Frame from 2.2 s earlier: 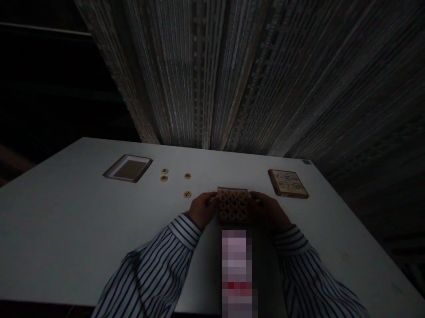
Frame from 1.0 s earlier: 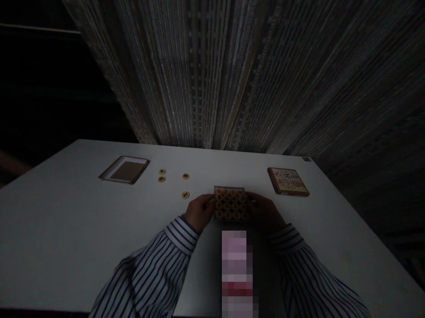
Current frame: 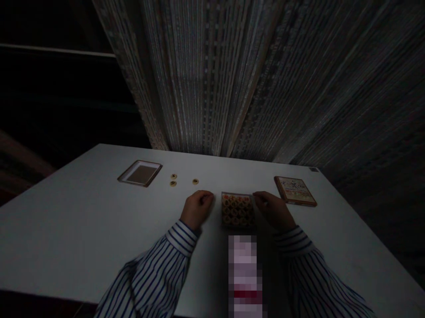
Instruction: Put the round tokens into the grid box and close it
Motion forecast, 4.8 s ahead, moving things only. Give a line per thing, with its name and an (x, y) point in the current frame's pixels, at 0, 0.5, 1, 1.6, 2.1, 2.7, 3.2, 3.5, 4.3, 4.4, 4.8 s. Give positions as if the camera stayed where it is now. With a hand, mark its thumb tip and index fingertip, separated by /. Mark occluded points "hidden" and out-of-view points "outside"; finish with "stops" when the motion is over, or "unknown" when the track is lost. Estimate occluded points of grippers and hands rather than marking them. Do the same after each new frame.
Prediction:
round wooden token: (195, 181) (195, 181) (195, 181) (196, 182) (196, 182) (201, 177) (205, 178) (208, 178) (215, 182) (216, 182) (219, 181)
left hand: (212, 197)/(213, 196) (194, 182)/(195, 184) (191, 177)/(192, 174) (196, 183)/(196, 181) (197, 182)/(196, 182) (201, 179)/(202, 175) (206, 180)/(206, 175) (209, 182)/(209, 175) (218, 186)/(217, 179) (219, 186)/(218, 179) (222, 186)/(220, 179)
right hand: (256, 198)/(252, 196) (237, 187)/(233, 188) (220, 180)/(218, 183) (220, 180)/(217, 182) (222, 181)/(219, 181) (226, 182)/(222, 181) (230, 183)/(226, 182) (233, 183)/(228, 182) (237, 184)/(233, 182) stops

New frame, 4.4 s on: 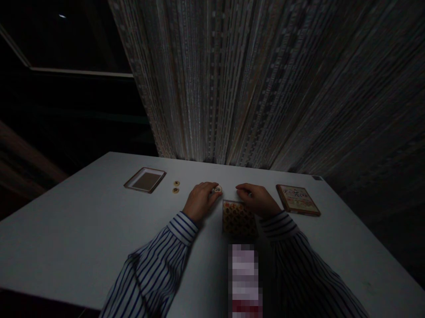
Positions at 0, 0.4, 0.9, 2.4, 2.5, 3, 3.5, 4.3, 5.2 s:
round wooden token: (217, 189) (220, 189) (225, 189) (231, 194) (231, 193) (229, 193) (230, 193) (228, 196) hidden
left hand: (220, 193)/(219, 186) (224, 194)/(222, 186) (229, 194)/(227, 186) (231, 196)/(232, 194) (231, 195)/(231, 194) (229, 195)/(229, 191) (228, 194)/(227, 193) (222, 193)/(221, 194) (221, 198)/(222, 200)
right hand: (239, 192)/(234, 190) (240, 192)/(235, 189) (240, 193)/(236, 192) (234, 194)/(234, 196) (234, 194)/(232, 196) (231, 200)/(228, 192) (229, 200)/(226, 192) (230, 200)/(228, 195) (232, 204)/(232, 204)

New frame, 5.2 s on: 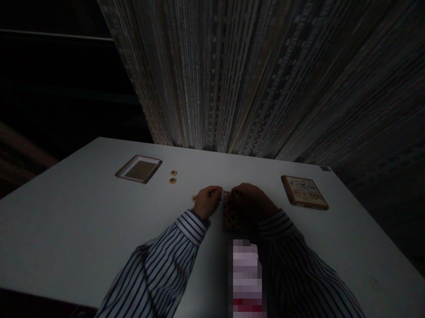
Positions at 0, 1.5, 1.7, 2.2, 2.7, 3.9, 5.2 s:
left hand: (222, 189)/(223, 192) (221, 190)/(223, 193) (221, 190)/(223, 193) (222, 190)/(223, 193) (222, 190)/(223, 193) (222, 206)/(223, 203) (224, 217)/(225, 211)
right hand: (234, 197)/(233, 196) (235, 197)/(233, 197) (235, 197)/(232, 196) (232, 196)/(231, 198) (232, 196)/(231, 197) (258, 205)/(256, 202) (258, 212)/(249, 209)

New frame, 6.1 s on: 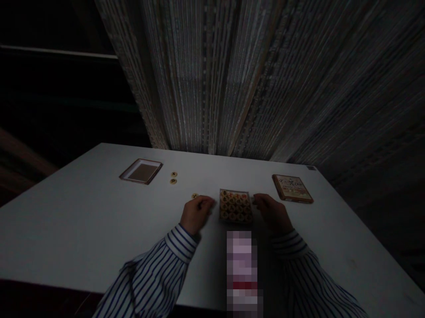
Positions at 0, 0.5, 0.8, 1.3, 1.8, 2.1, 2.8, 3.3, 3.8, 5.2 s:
round wooden token: (195, 196) (195, 197) (196, 197) (196, 197) (199, 194) (202, 194) (220, 193) (228, 192) hidden hidden
left hand: (212, 201)/(213, 203) (193, 187)/(195, 187) (197, 198)/(197, 191) (197, 198)/(197, 194) (201, 196)/(199, 191) (205, 197)/(202, 192) (223, 197)/(220, 191) (229, 197)/(228, 191) (227, 191)/(227, 189) (218, 192)/(220, 193)
right hand: (257, 199)/(253, 199) (234, 189)/(231, 190) (220, 186)/(218, 186) (219, 189)/(216, 188) (221, 190)/(217, 188) (226, 191)/(223, 191) (230, 190)/(228, 191) (232, 191)/(231, 191) (232, 190)/(228, 190) (234, 195)/(234, 195)

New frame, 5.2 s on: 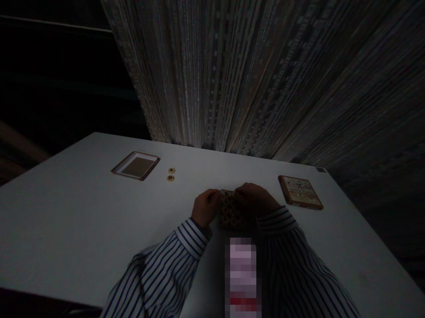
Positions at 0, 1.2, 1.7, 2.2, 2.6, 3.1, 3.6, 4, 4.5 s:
left hand: (219, 193)/(221, 194) (219, 194)/(222, 195) (219, 194)/(221, 195) (219, 194)/(222, 195) (219, 194)/(221, 195) (215, 192)/(218, 193) (183, 181)/(184, 181) (161, 172)/(165, 171) (161, 171)/(167, 166)
right hand: (237, 196)/(237, 196) (238, 197)/(236, 196) (237, 196)/(234, 196) (236, 196)/(235, 197) (237, 196)/(235, 196) (244, 186)/(241, 188) (228, 176)/(225, 178) (199, 172)/(196, 173) (178, 171)/(178, 170)

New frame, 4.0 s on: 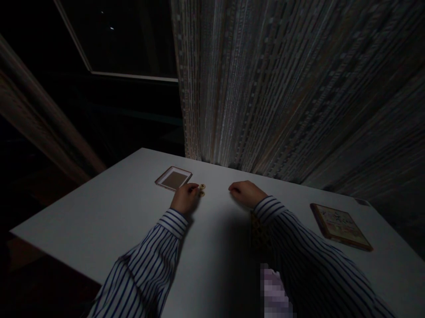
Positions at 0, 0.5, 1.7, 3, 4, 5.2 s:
round wooden token: (203, 186) (203, 186) (202, 179) (242, 201) (264, 212) (281, 216)
left hand: (198, 188)/(200, 187) (196, 186)/(200, 182) (198, 177)/(198, 174) (242, 200)/(243, 198) (266, 212)/(264, 210) (252, 215)/(253, 212)
right hand: (232, 191)/(228, 192) (211, 188)/(209, 186) (203, 182)/(203, 178) (242, 209)/(239, 199) (265, 220)/(261, 210) (279, 221)/(275, 214)

